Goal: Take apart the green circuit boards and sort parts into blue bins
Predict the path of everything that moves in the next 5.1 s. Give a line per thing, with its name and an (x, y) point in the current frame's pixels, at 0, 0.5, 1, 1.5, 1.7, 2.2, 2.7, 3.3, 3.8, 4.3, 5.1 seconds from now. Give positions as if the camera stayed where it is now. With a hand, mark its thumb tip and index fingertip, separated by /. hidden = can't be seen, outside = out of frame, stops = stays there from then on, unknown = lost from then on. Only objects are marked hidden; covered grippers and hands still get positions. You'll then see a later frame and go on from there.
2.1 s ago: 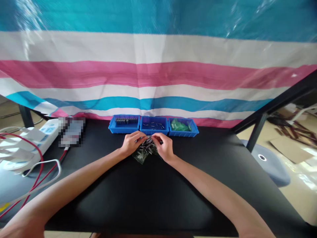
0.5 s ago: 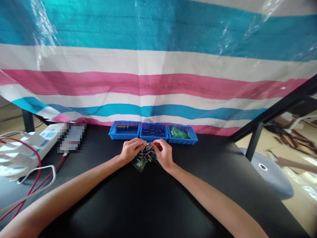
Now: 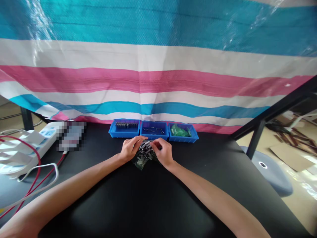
right hand: (151, 143)/(152, 146) (152, 143)/(152, 146) (150, 146)/(148, 144) (151, 146)/(148, 146) (153, 144)/(151, 145) (151, 144)/(149, 145) (151, 144)/(148, 144) (151, 144)/(149, 143) (151, 145)/(146, 144) (150, 145)/(147, 144) (153, 143)/(150, 142)

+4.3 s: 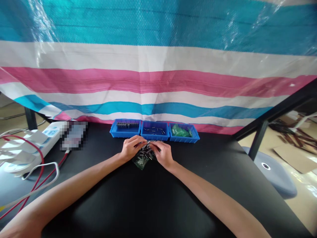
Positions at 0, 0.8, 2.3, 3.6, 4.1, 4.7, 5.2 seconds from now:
small green circuit board: (149, 143) (149, 140) (147, 143) (144, 140) (143, 140) (142, 139) (148, 141)
right hand: (151, 144)/(148, 144) (153, 143)/(150, 142) (149, 146)/(147, 147) (154, 139)/(152, 140) (155, 150)/(155, 151) (156, 142)/(155, 142) (154, 143)/(152, 143)

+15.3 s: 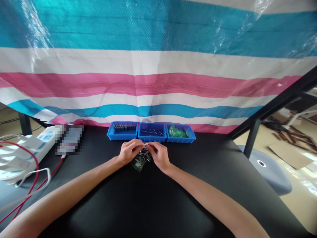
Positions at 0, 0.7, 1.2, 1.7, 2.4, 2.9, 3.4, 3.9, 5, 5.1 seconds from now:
small green circuit board: (146, 145) (141, 143) (145, 144) (144, 144) (139, 141) (139, 141) (140, 142) (140, 142) (146, 143) (145, 144)
small black capacitor: hidden hidden (147, 144) (147, 144) (154, 133) hidden hidden hidden hidden hidden
right hand: (148, 145)/(146, 146) (149, 144)/(146, 146) (149, 145)/(145, 143) (145, 150)/(144, 152) (157, 137)/(155, 139) (156, 138)/(153, 138) (155, 142)/(152, 141) (156, 140)/(154, 141) (149, 145)/(148, 150) (148, 146)/(147, 150)

